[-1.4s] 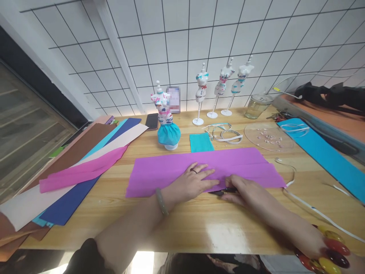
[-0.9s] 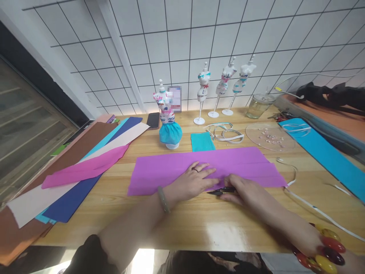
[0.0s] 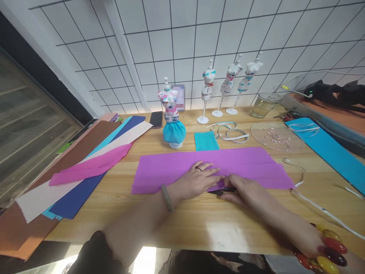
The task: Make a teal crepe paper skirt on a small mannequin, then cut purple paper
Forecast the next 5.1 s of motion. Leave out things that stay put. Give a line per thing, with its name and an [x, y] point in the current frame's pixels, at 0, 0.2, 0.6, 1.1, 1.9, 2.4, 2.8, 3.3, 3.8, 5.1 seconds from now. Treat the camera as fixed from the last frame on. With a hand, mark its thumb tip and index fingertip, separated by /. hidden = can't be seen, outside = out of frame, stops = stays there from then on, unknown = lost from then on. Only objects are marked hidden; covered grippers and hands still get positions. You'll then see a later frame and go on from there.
small black scissors: [223, 191] [225, 191] [225, 192] [221, 192] [219, 191] [218, 191] [215, 191] [215, 191] [213, 191] [206, 191]
left hand: [215, 185]/[224, 179] [216, 186]/[225, 179] [210, 185]/[213, 184] [207, 186]/[210, 185] [205, 179]/[211, 183] [204, 180]/[210, 183] [203, 179]/[210, 183] [204, 179]/[210, 183] [204, 180]/[210, 183] [203, 179]/[208, 186]
right hand: [223, 195]/[226, 191] [225, 195]/[228, 191] [226, 196]/[228, 190] [220, 196]/[223, 190] [219, 195]/[220, 187] [218, 195]/[220, 188] [215, 195]/[217, 188] [216, 195]/[217, 187] [213, 195]/[215, 190] [206, 195]/[207, 189]

